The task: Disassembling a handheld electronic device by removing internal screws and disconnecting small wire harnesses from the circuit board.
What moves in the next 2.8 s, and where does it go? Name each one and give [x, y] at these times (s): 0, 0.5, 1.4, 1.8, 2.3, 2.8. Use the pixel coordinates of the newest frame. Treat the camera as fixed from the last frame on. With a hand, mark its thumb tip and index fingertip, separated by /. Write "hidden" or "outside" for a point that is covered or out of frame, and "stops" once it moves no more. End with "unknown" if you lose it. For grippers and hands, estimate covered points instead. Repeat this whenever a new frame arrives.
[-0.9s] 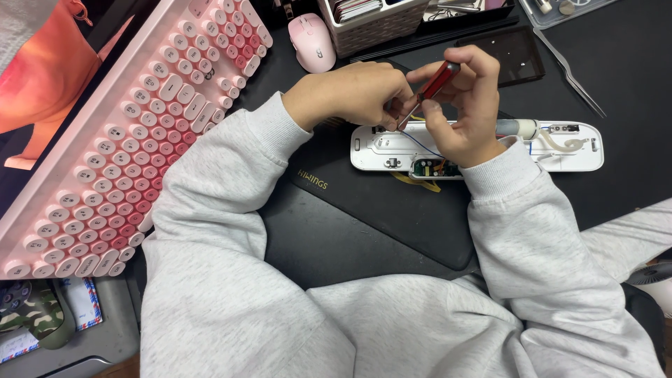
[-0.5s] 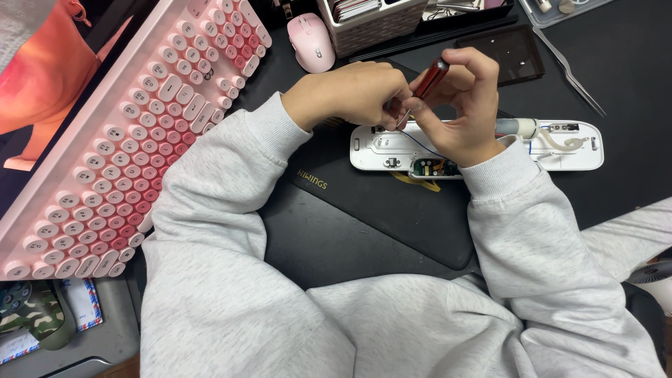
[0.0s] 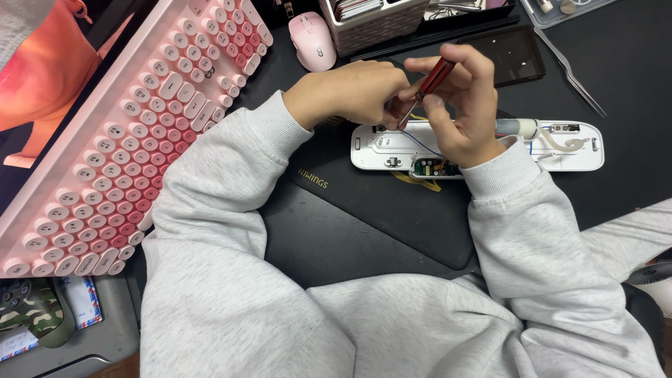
right hand: [426, 94]/[444, 57] [405, 104]/[448, 57] [424, 97]/[446, 64] [415, 95]/[456, 62] [430, 94]/[454, 58] [423, 97]/[449, 61]

